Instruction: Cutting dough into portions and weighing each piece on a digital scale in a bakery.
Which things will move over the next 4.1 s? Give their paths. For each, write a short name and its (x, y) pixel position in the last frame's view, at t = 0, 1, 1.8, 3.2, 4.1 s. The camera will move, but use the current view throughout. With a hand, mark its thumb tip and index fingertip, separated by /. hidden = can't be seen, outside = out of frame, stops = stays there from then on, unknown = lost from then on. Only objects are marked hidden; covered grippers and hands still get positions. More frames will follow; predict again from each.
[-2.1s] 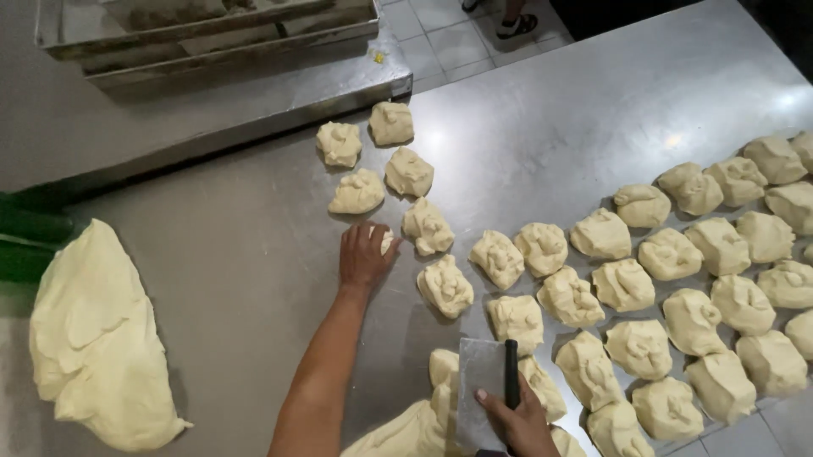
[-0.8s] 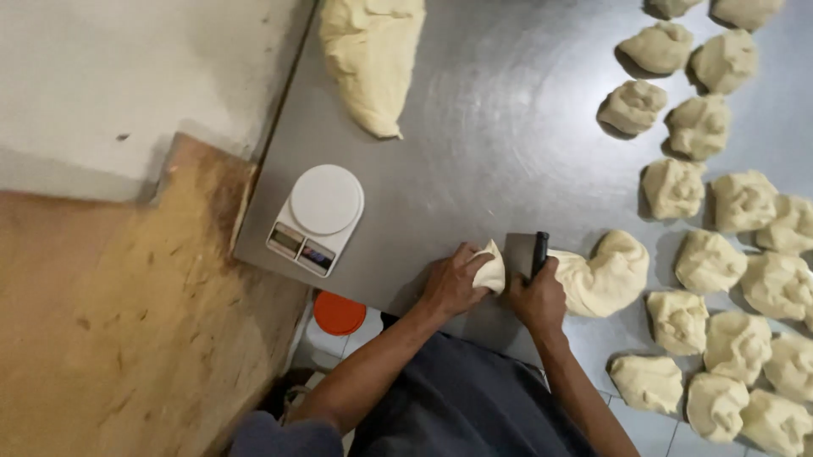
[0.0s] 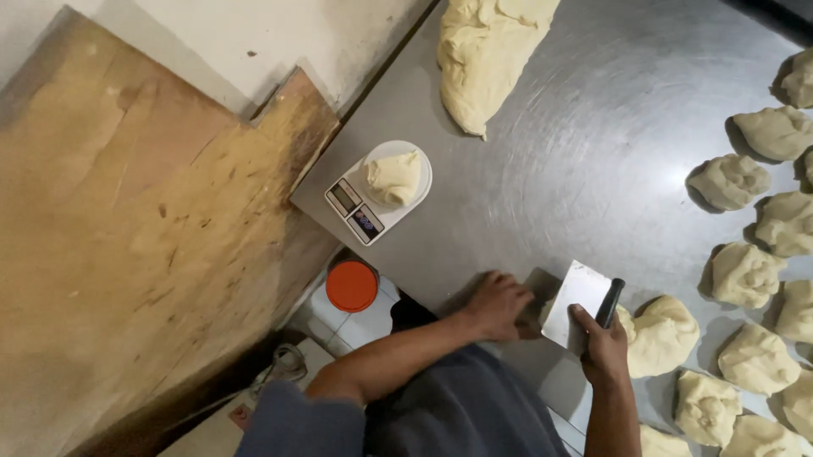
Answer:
metal dough scraper with black handle: (581, 308) (544, 306) (575, 327) (639, 382) outside
thick strip of dough: (654, 336) (654, 336) (654, 336) (654, 336) (719, 379)
dough portion: (394, 176) (394, 176) (394, 176) (668, 228) (685, 242)
left hand: (527, 329)/(528, 296) (436, 217)/(435, 204) (537, 317)/(540, 306) (721, 239)/(727, 217) (630, 383)/(671, 339)
right hand: (576, 309)/(584, 302) (533, 315)/(561, 311) (563, 331)/(582, 324) (639, 379)/(659, 376) outside

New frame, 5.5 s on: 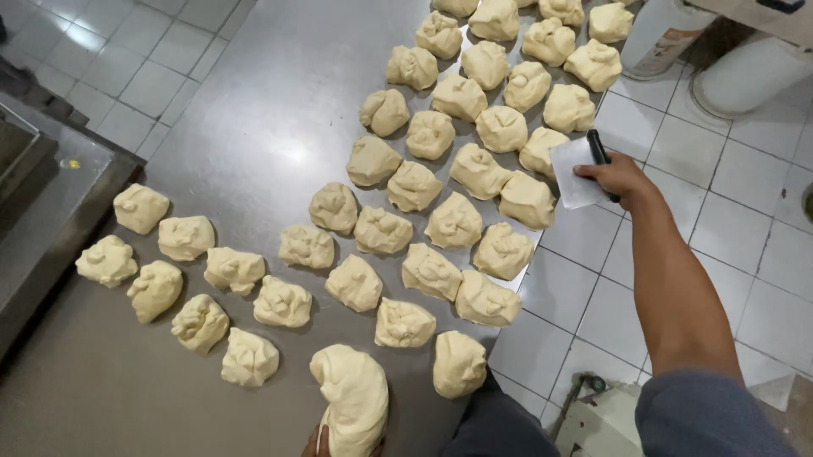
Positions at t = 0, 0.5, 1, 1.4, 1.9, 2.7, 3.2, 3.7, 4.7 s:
metal dough scraper with black handle: (582, 170) (591, 145) (456, 307) outside outside outside stops
right hand: (578, 172)/(587, 171) (587, 142)/(596, 145) unknown

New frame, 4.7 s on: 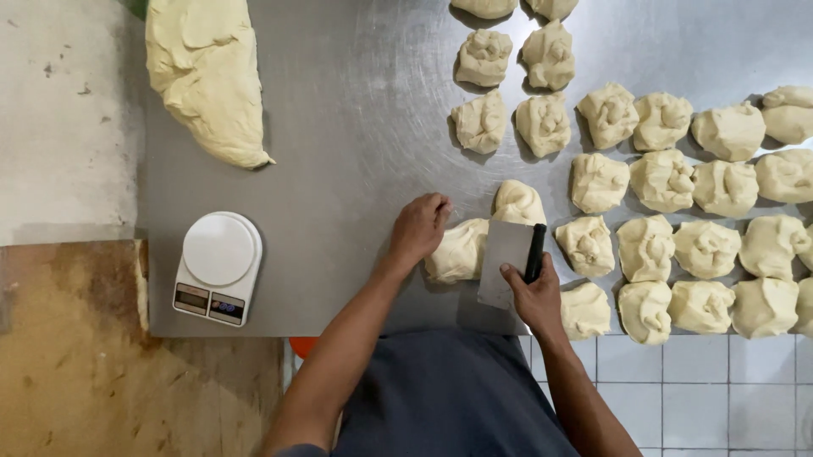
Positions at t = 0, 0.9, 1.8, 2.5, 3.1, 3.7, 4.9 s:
metal dough scraper with black handle: (511, 263) (454, 248) (470, 238) (473, 242) (483, 232) (537, 208) (440, 257)
thick strip of dough: (475, 241) (475, 241) (475, 241) (501, 228) (456, 240) stops
dough portion: hidden hidden hidden (453, 255) (360, 258) (222, 265) (222, 265)
left hand: (448, 206)/(442, 206) outside (377, 290)/(357, 269) (455, 285)/(446, 239) (374, 286)/(343, 246) (281, 285)/(255, 261) (395, 284)/(389, 276)
right hand: (505, 266)/(517, 259) (448, 262)/(461, 231) (468, 247)/(481, 228) (470, 259)/(489, 245) (478, 244)/(503, 228) (541, 199)/(547, 199) (440, 259)/(445, 250)

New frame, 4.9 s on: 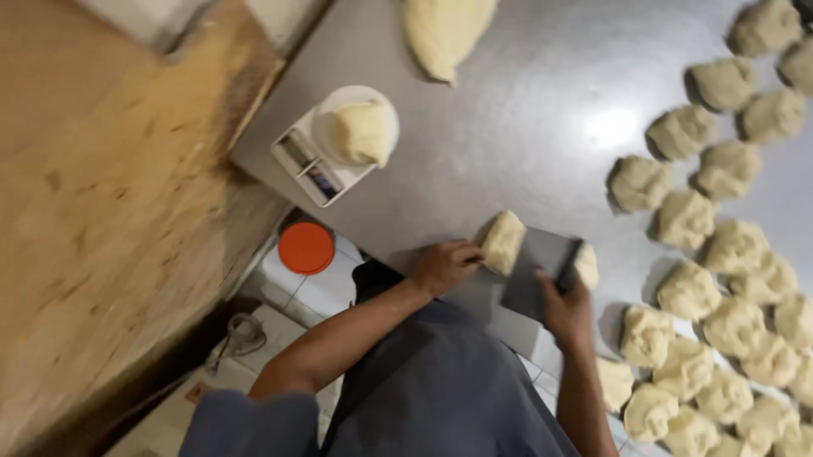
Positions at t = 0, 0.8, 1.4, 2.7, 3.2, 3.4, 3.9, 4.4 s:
metal dough scraper with black handle: (541, 272) (489, 253) (508, 263) (515, 282) (612, 275) (646, 298) (635, 291) (566, 272)
thick strip of dough: (508, 245) (508, 245) (508, 245) (508, 245) (508, 245) (508, 245) (508, 245) (591, 285)
dough portion: (362, 132) (371, 135) (359, 133) (349, 122) outside outside (769, 3) (769, 3)
left hand: (479, 263)/(480, 253) (380, 152)/(375, 140) (462, 222)/(461, 202) (340, 106)/(335, 97) outside outside (605, 227)/(618, 203) (511, 293)/(548, 256)
right hand: (543, 274)/(547, 269) (484, 257)/(505, 264) (508, 258)/(509, 255) (520, 281)/(523, 277) (620, 258)/(621, 255) (649, 249)/(649, 250) (640, 281)/(648, 287) (555, 287)/(581, 287)

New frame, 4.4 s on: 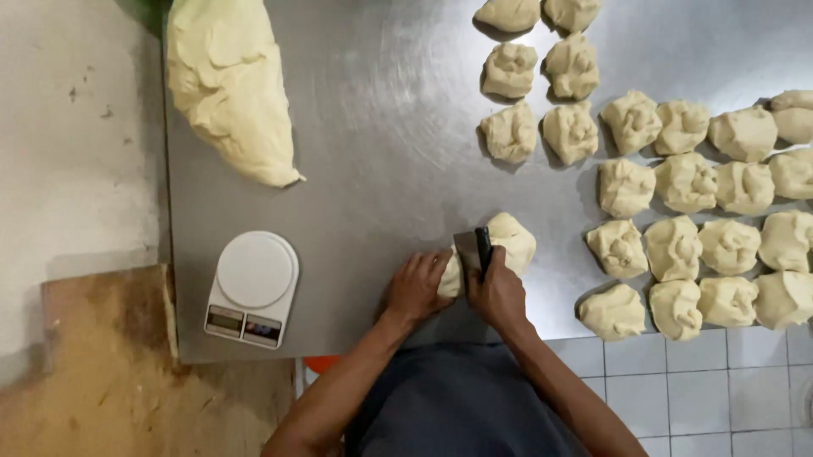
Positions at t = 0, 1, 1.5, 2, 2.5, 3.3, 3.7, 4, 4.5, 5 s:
metal dough scraper with black handle: (473, 254) (513, 245) (488, 258) (463, 260) (310, 277) (290, 255) (288, 260) (292, 259) (342, 236) (460, 250)
thick strip of dough: (504, 245) (478, 265) (450, 297) (351, 331) (351, 331) (351, 331) (351, 331) (351, 331) (351, 331) (416, 275)
dough portion: (448, 273) (252, 277) (252, 277) (241, 276) (247, 265) (205, 303) stops
small dough scrap: hidden hidden hidden hidden hidden (240, 305) (185, 324) (145, 350) (165, 366) hidden
left hand: (449, 301)/(449, 254) (341, 296)/(318, 262) (462, 318)/(432, 268) (286, 300)/(282, 280) (275, 278)/(268, 266) (244, 307)/(233, 292) (190, 330)/(171, 315) (156, 349)/(129, 335) (184, 378)/(155, 352) (415, 282)/(410, 266)
right hand: (473, 272)/(493, 256) (515, 242)/(520, 237) (486, 250)/(479, 250) (461, 258)/(464, 247) (302, 281)/(316, 265) (282, 272)/(300, 264) (276, 280)/(298, 269) (275, 280)/(299, 269) (327, 250)/(338, 246) (452, 254)/(463, 233)

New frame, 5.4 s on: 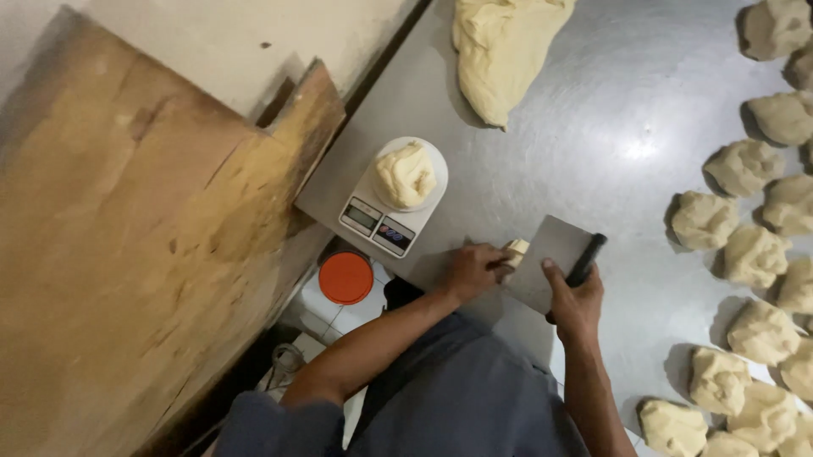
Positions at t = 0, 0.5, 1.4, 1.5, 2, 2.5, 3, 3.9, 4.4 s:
metal dough scraper with black handle: (556, 263) (523, 266) (525, 271) (528, 270) (540, 295) (604, 340) (601, 350) (627, 283) (565, 266)
thick strip of dough: (518, 251) (562, 276) (562, 276) (562, 276) (562, 276) (562, 276) (562, 276) (577, 263) (592, 272)
dough portion: (405, 175) (405, 175) (407, 167) (408, 170) (393, 155) (738, 92) (777, 73) (745, 67) (745, 67)
left hand: (508, 270)/(511, 255) (495, 258)/(497, 244) (415, 194)/(418, 174) (423, 204)/(418, 174) (392, 137)/(389, 128) (736, 69)/(744, 37) (776, 95)/(794, 60) (570, 267)/(570, 226) (529, 298)/(550, 257)
right hand: (546, 261)/(560, 260) (515, 264)/(532, 270) (515, 267)/(530, 273) (517, 267)/(529, 272) (541, 289)/(550, 286) (611, 333)/(608, 336) (599, 349)/(601, 354) (616, 297)/(628, 293) (559, 283)/(583, 278)

